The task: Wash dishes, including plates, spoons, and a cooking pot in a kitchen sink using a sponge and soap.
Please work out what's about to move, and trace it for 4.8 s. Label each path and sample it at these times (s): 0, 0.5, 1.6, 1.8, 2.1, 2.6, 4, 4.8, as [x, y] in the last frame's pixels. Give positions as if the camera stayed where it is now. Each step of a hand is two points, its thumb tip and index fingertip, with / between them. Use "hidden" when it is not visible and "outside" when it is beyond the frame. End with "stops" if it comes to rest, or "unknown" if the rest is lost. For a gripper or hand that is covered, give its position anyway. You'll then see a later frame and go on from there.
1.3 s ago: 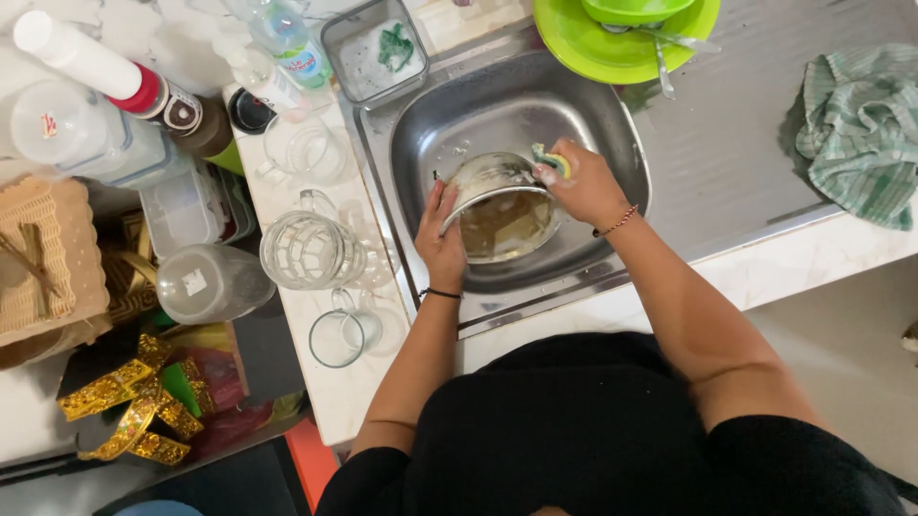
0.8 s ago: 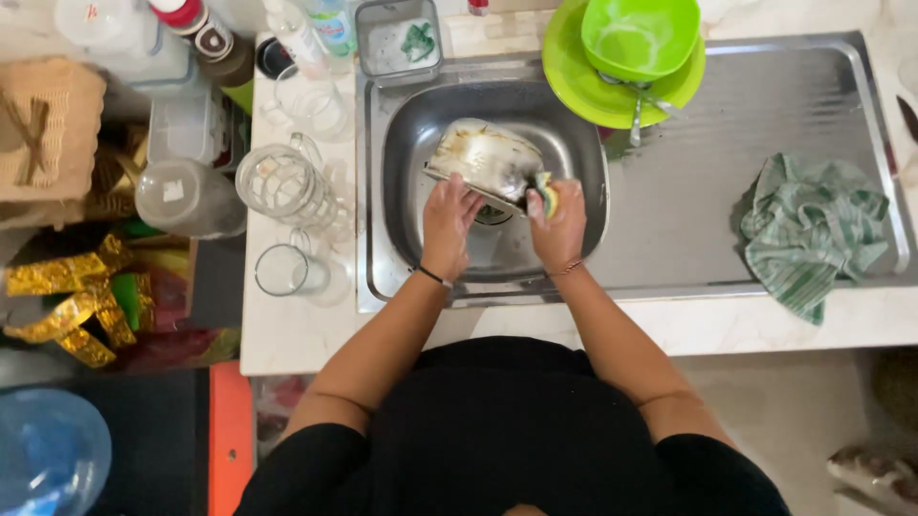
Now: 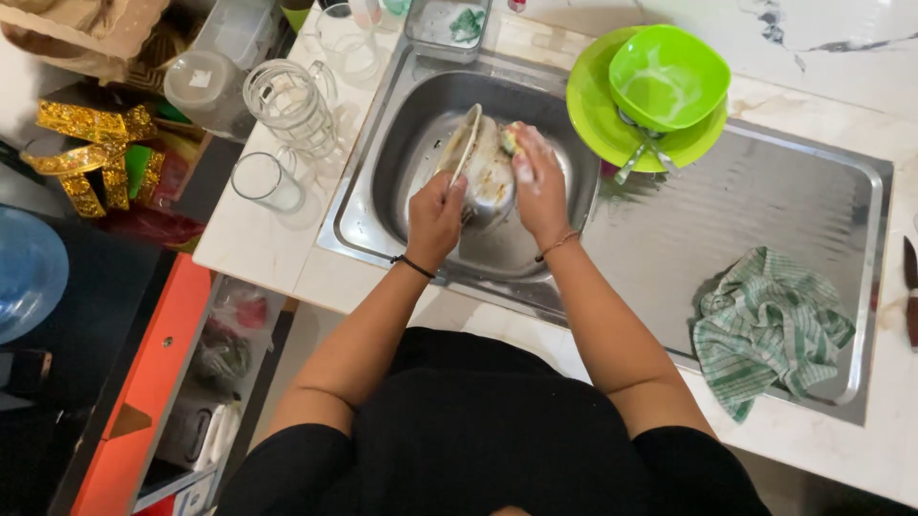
stained metal cooking pot: [478, 169] [484, 184] [484, 192] [469, 160] [476, 145] [470, 137] [491, 184] [469, 175]
yellow and green sponge: [511, 142] [517, 143] [518, 132] [530, 124] [548, 150] [523, 174] [539, 115] [508, 179]
left hand: [463, 181]/[463, 194] [466, 188]/[462, 208] [431, 181]/[439, 200] [393, 158]/[415, 154] [404, 152]/[425, 140] [399, 153]/[417, 143] [435, 173]/[448, 189] [410, 166]/[427, 168]
right hand: [510, 165]/[504, 138] [504, 156]/[509, 145] [518, 139]/[515, 137] [541, 136]/[522, 128] [543, 165]/[546, 146] [518, 191]/[528, 185] [536, 120]/[532, 106] [512, 170]/[512, 173]

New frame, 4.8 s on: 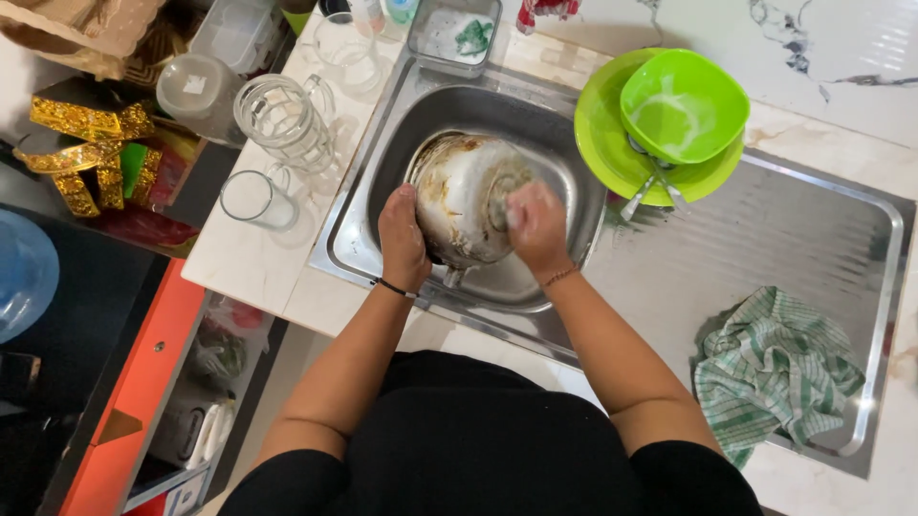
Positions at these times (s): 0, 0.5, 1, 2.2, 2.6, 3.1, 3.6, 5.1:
stained metal cooking pot: [466, 199] [460, 201] [476, 213] [479, 208] [464, 183] [455, 172] [446, 168] [483, 204]
yellow and green sponge: [505, 208] [501, 204] [477, 199] [526, 157] [533, 177] [516, 213] [519, 201] [493, 201]
left hand: [406, 188]/[423, 190] [400, 191]/[419, 194] [446, 208]/[445, 229] [402, 195]/[425, 194] [391, 187]/[414, 173] [391, 184]/[414, 169] [388, 183]/[404, 166] [456, 206]/[464, 226]
right hand: [509, 200]/[510, 201] [504, 192]/[515, 195] [480, 209]/[479, 201] [537, 155]/[520, 151] [535, 187]/[530, 169] [511, 219]/[523, 193] [515, 209]/[518, 192] [488, 195]/[485, 179]

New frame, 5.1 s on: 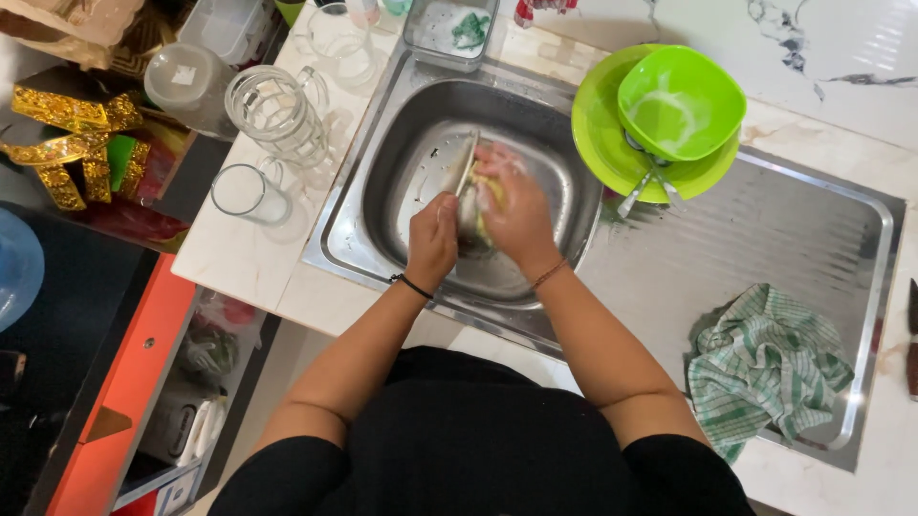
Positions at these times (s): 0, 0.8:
yellow and green sponge: [488, 192] [486, 212]
right hand: [482, 186]/[480, 170] [476, 206]/[487, 180]

